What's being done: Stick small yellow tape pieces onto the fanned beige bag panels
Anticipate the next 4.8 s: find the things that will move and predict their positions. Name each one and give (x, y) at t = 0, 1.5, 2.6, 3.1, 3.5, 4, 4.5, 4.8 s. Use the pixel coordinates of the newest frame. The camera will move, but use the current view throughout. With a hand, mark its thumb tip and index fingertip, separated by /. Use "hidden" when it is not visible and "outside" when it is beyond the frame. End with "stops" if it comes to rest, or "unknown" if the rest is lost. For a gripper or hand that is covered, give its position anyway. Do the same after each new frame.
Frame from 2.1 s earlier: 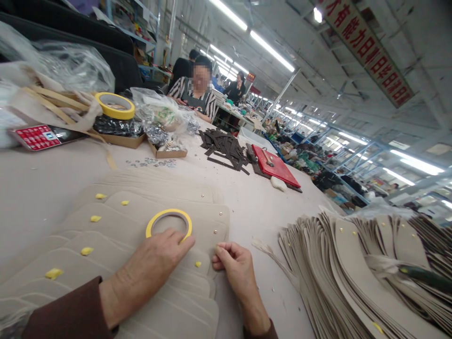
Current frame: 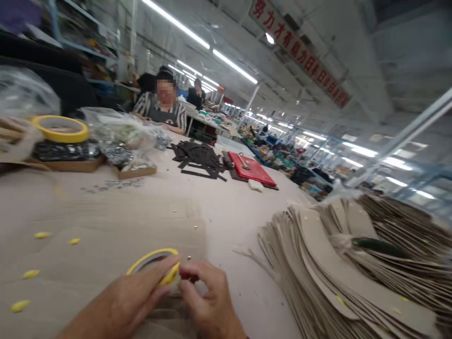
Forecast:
yellow tape roll: (153, 268) (140, 262) (136, 260) (142, 267) (144, 262) (146, 257) stops
small yellow tape piece: hidden hidden hidden (163, 272) (169, 279) (191, 263) stops
left hand: (159, 289)/(173, 268) (149, 282)/(158, 288) (141, 282)/(158, 285) (153, 283)/(172, 265) unknown
right hand: (180, 286)/(171, 279) (185, 260)/(181, 266) (180, 274)/(176, 283) (172, 279)/(160, 281) (178, 285)/(166, 292) (194, 260)/(194, 268) (193, 263)/(190, 268) (196, 264)/(194, 270)

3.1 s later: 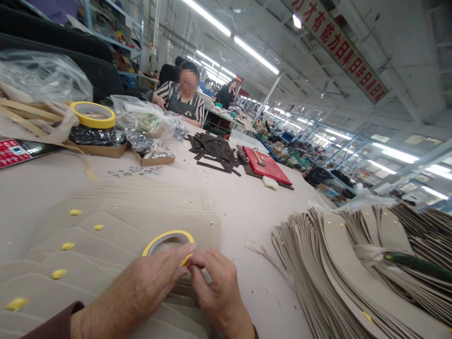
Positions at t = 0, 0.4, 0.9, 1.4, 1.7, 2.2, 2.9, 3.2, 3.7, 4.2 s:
yellow tape roll: (168, 250) (169, 246) (169, 241) (169, 242) (167, 241) (175, 241) (172, 247) (172, 243) (165, 235) (163, 236)
small yellow tape piece: (187, 259) (192, 266) (211, 253) (208, 253) (209, 254) hidden hidden hidden hidden hidden
right hand: (195, 266)/(184, 267) (200, 273)/(189, 278) (214, 251)/(213, 258) (212, 254)/(209, 258) (215, 255)/(212, 260) (207, 267)/(206, 285) (202, 269)/(191, 274) (197, 257)/(197, 263) (207, 242)/(204, 248) (207, 243)/(208, 237)

